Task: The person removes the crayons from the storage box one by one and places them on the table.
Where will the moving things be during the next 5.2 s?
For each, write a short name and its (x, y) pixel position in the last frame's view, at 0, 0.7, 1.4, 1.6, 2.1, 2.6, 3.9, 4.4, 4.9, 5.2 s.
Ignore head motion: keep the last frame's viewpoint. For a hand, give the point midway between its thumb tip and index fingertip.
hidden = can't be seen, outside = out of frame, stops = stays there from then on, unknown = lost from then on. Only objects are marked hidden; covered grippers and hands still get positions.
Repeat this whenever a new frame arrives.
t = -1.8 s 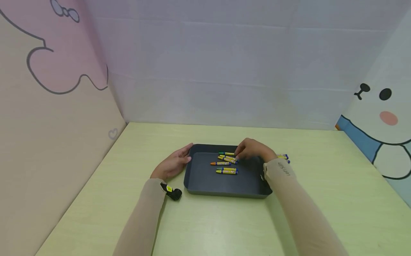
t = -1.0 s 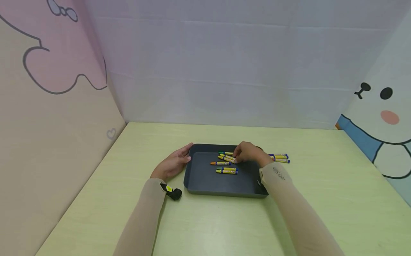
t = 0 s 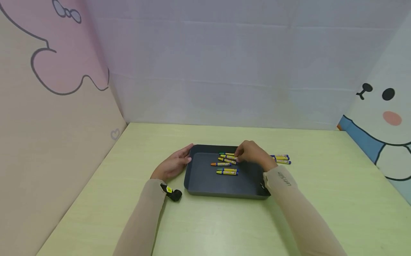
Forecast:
yellow crayon: (231, 157) (237, 152) (254, 154) (258, 154) (266, 156) (272, 156) (281, 164) stops
right hand: (235, 159) (242, 154) (260, 156) (264, 156) (271, 157) (276, 157) (286, 165) stops

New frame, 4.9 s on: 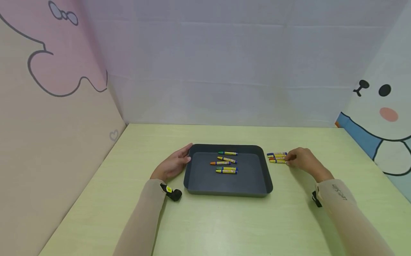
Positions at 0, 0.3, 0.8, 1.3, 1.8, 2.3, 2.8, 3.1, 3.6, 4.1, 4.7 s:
right hand: (285, 163) (285, 163) (284, 158) (274, 153) (260, 148) (246, 146) (238, 149) (233, 154) (231, 158) stops

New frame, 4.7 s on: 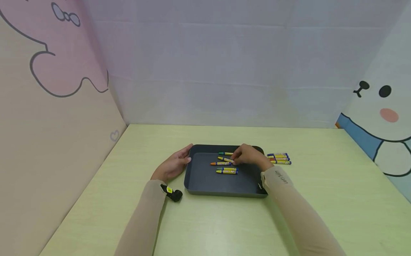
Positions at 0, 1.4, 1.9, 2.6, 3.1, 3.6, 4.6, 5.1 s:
golden-yellow crayon: (227, 160) (230, 153) (235, 153) (247, 155) (254, 156) (261, 156) (275, 158) (280, 162)
right hand: (231, 162) (235, 155) (240, 154) (251, 156) (259, 157) (266, 158) (280, 159) (285, 162)

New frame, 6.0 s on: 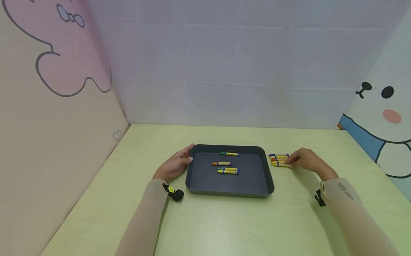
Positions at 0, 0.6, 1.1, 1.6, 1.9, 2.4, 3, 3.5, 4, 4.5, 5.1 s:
right hand: (287, 166) (286, 165) (286, 165) (281, 158) (273, 154) (259, 148) (243, 148) (236, 151) (236, 154) (235, 157) (233, 159)

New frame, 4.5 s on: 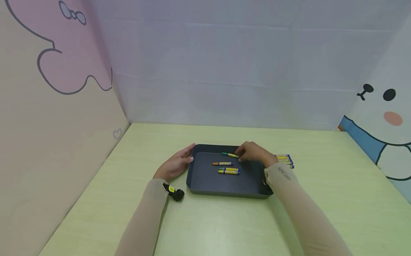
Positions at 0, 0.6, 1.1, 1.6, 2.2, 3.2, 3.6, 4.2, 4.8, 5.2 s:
green crayon: (231, 155) (231, 157) (230, 159) (231, 158) (231, 156) (240, 153) (249, 153) (260, 154) (270, 156) (278, 159)
right hand: (235, 157) (234, 160) (234, 160) (235, 159) (235, 157) (246, 154) (254, 155) (266, 156) (276, 158) (283, 159)

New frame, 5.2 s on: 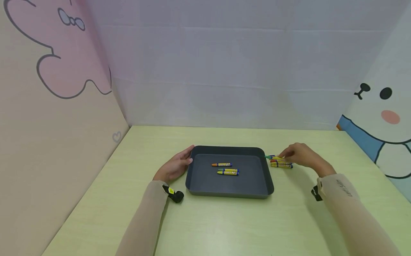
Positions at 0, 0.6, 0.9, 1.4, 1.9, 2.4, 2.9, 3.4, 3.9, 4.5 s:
green crayon: (275, 159) (279, 164) (281, 166) stops
right hand: (281, 159) (286, 165) (287, 168) (288, 169) (288, 169) (287, 169) (284, 161) (272, 154) (256, 150) (239, 152)

